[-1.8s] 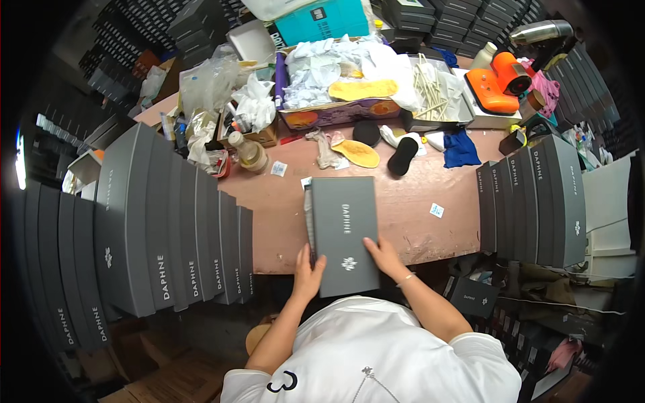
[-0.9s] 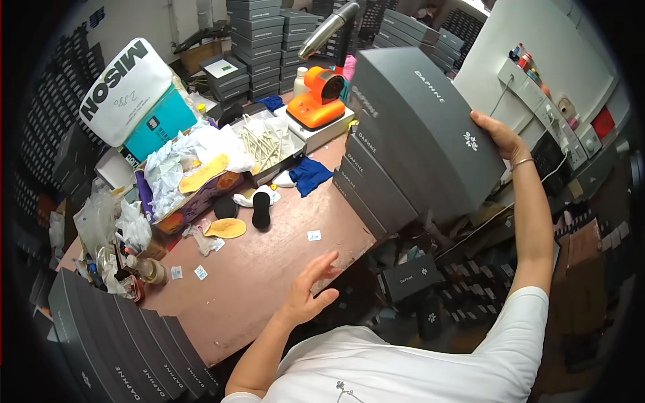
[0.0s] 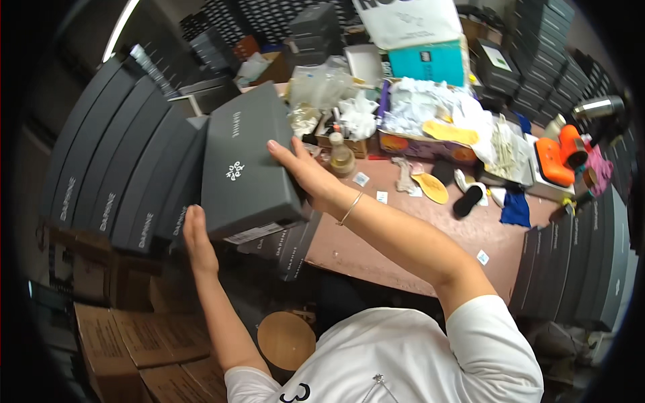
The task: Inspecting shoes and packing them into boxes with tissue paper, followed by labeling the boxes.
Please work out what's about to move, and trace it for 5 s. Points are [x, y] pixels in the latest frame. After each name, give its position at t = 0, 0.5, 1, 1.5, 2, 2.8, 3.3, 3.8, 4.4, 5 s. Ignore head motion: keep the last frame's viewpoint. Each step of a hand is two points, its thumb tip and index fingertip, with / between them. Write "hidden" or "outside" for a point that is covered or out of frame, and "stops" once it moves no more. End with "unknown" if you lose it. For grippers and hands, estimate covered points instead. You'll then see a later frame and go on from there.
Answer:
gray shoebox base: [259, 186] [408, 258] [409, 251] [409, 251] [409, 251] [409, 251] [415, 253] [404, 233] stops
gray DAPHNE shoebox lid: [245, 156] [408, 253] [344, 228] stops
silver high-heeled sandal: hidden hidden hidden hidden hidden hidden [410, 259] [394, 242] [392, 244] [427, 234]
white tissue shoe bag: hidden hidden hidden hidden hidden hidden [410, 261] [394, 243] [382, 243] [323, 209]
white tissue shoe bag: hidden hidden hidden [414, 236] [478, 244] stops
white ribbed foam sheet: hidden hidden [411, 251] [453, 248] [453, 248] [410, 241] [416, 252] [438, 239] stops
left hand: [191, 209]/[201, 207] [387, 256]/[389, 259] [328, 233]/[329, 232] [428, 308]/[437, 296] [400, 282]/[403, 277] [377, 264]/[378, 257] [384, 230]/[390, 225] [365, 254]/[363, 247] [333, 239]/[344, 233] [276, 186]/[278, 174]
right hand: [270, 148]/[291, 140] [427, 255]/[428, 258] [423, 274]/[427, 254] [419, 241]/[423, 220] [480, 249]/[489, 226] [385, 247]/[389, 229] [438, 270]/[441, 260] [391, 257]/[404, 234] [360, 290]/[348, 275] [439, 254]/[436, 248]

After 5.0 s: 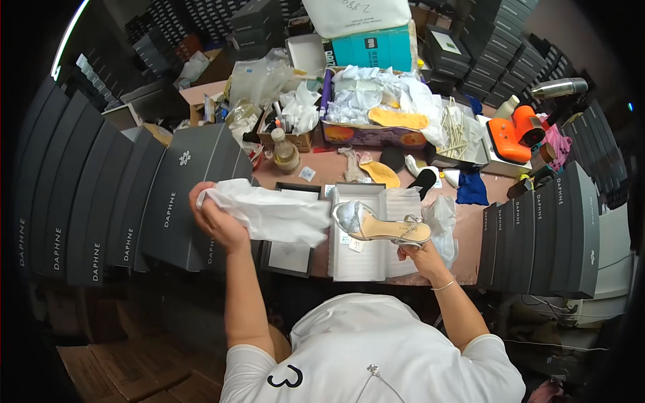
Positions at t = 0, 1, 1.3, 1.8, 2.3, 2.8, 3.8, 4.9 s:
silver high-heeled sandal: [381, 226] [355, 238] [333, 231] [317, 244] [287, 235] [333, 293] [339, 311] [332, 282]
white tissue shoe bag: [267, 214] [297, 232] stops
black oval pad: [423, 182] [423, 182] [423, 182] [423, 182] [423, 182] [423, 182] [358, 269] [398, 182]
left hand: [213, 197]/[214, 183] [351, 250]/[355, 228] [329, 239]/[335, 226] [295, 232]/[325, 230] [290, 232]/[297, 227] [310, 240]/[323, 230] [364, 291]/[367, 277] [347, 257]/[351, 244]
right hand: [397, 244]/[392, 239] [378, 281]/[374, 249] [350, 265]/[346, 246] [336, 267]/[323, 252] [311, 253]/[304, 219] [356, 265]/[346, 264] [371, 286]/[361, 279] [401, 198]/[401, 173]

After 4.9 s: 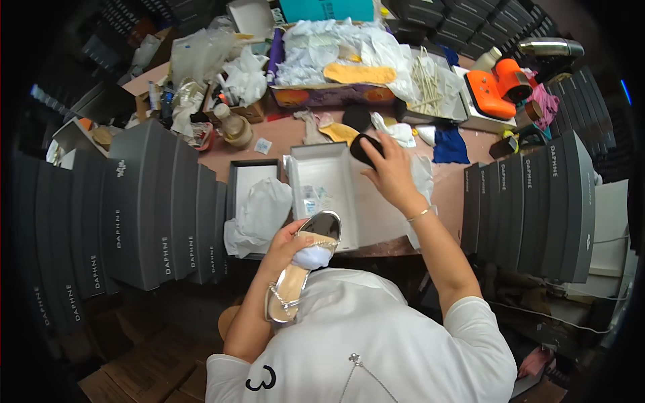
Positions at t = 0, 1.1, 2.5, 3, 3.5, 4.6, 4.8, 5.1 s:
silver high-heeled sandal: [300, 267] [328, 248] [315, 281] [318, 280] [302, 274] [320, 219] [295, 211] [256, 207]
silver high-heeled sandal: [422, 191] [422, 191] [422, 191] [422, 191] [422, 191] [422, 191] [418, 197] [396, 176]
white tissue shoe bag: [422, 191] [422, 191] [422, 191] [422, 191] [422, 191] [422, 191] [418, 197] [395, 180]
black oval pad: [366, 149] [388, 151] stops
left hand: [313, 239]/[318, 222] [320, 234]/[305, 216] [305, 291]/[314, 269] [286, 255]/[289, 270] [267, 250]/[300, 243] [302, 206]/[324, 204] [281, 200]/[295, 203] [346, 227]/[353, 209]
right hand: [371, 166]/[369, 139] [331, 227]/[339, 207] [330, 249]/[312, 247] [342, 269]/[328, 259] [341, 249]/[325, 249] [413, 212]/[427, 195] [410, 215]/[423, 201] [383, 217]/[393, 192]

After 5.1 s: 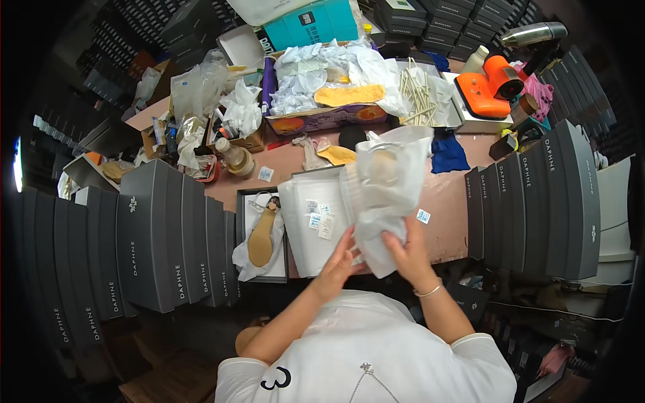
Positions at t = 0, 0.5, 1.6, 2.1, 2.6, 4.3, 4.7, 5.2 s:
silver high-heeled sandal: [388, 196] [306, 240] [393, 183] [338, 252] [313, 275] [312, 287] [304, 273] [317, 294]
white tissue shoe bag: [389, 199] [309, 249] [276, 197] [334, 203] stops
black oval pad: [387, 168] [387, 168] [387, 168] [387, 168] [387, 168] [387, 168] [377, 163] [346, 265]
left hand: [347, 247]/[354, 228] [285, 252]/[306, 236] [287, 241]/[281, 236] [348, 272]/[347, 228] [321, 282]/[335, 262] [309, 271]/[317, 249] [318, 265]/[315, 260] [333, 281]/[332, 259]
right hand: [384, 235]/[392, 210] [332, 278]/[330, 272] [427, 190]/[419, 183] [364, 217]/[343, 228] [346, 258]/[332, 244] [337, 226]/[334, 235] [387, 175]/[388, 168] [357, 279]/[345, 269]

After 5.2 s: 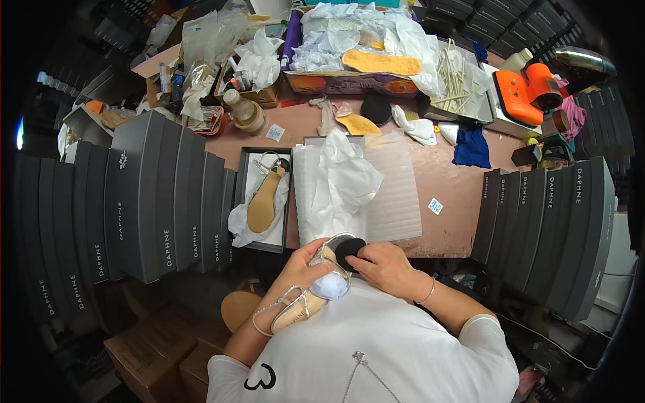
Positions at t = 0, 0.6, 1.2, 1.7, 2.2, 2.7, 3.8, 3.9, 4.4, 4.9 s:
silver high-heeled sandal: [315, 285] [317, 301] [317, 259] [315, 267] [312, 271] [312, 267] [303, 233] [302, 234] [308, 202] [306, 189]
black oval pad: [349, 251] [349, 271] [419, 147] stops
white wiping cloth: [414, 126] [414, 126] [414, 126] [414, 126] [414, 126] [414, 126] [414, 126] [414, 126] [411, 120] [410, 109]
left hand: [333, 266]/[334, 241] [334, 286]/[335, 257] [307, 226]/[300, 204] [306, 256]/[301, 219] [306, 259]/[301, 244] [307, 257]/[298, 234] [298, 235]/[322, 227] [285, 225]/[320, 225] [302, 214]/[317, 203] [297, 192]/[319, 186]
right hand: [358, 267]/[348, 254] [357, 293]/[349, 282] [330, 257]/[330, 213] [325, 259]/[332, 244] [318, 263]/[322, 249] [318, 257]/[326, 241] [327, 280]/[328, 272] [326, 277]/[327, 269] [419, 132]/[421, 129] [414, 101]/[415, 93]

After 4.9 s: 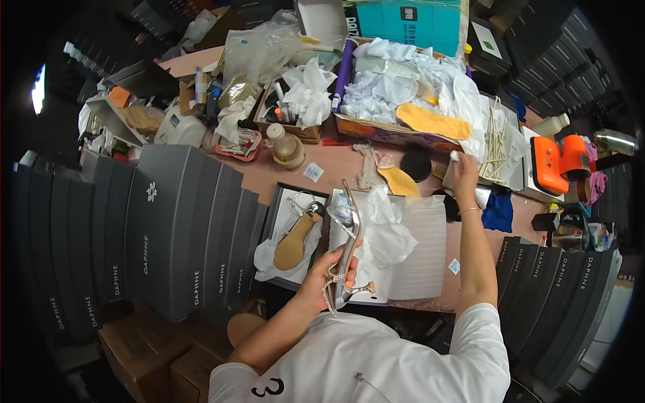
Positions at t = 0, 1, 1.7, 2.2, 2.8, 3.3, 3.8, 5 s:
silver high-heeled sandal: [346, 247] [361, 308] [353, 296] [345, 287] [336, 284] [329, 329] [324, 330] [342, 307]
white wiping cloth: [451, 171] [366, 323] [379, 313] [382, 342] [355, 346] [358, 319] [373, 299] [471, 240]
left hand: [338, 251]/[358, 244] [353, 307]/[367, 312] [344, 299]/[364, 301] [336, 286]/[360, 281] [353, 297]/[325, 260] [355, 320]/[357, 314] [317, 309]/[348, 302] [349, 299]/[354, 273]
right hand: [456, 161]/[458, 153] [367, 324]/[368, 320] [380, 299]/[383, 297] [377, 337]/[367, 314] [356, 324]/[351, 310] [360, 310]/[360, 307] [377, 280]/[378, 278] [384, 300]/[391, 256]

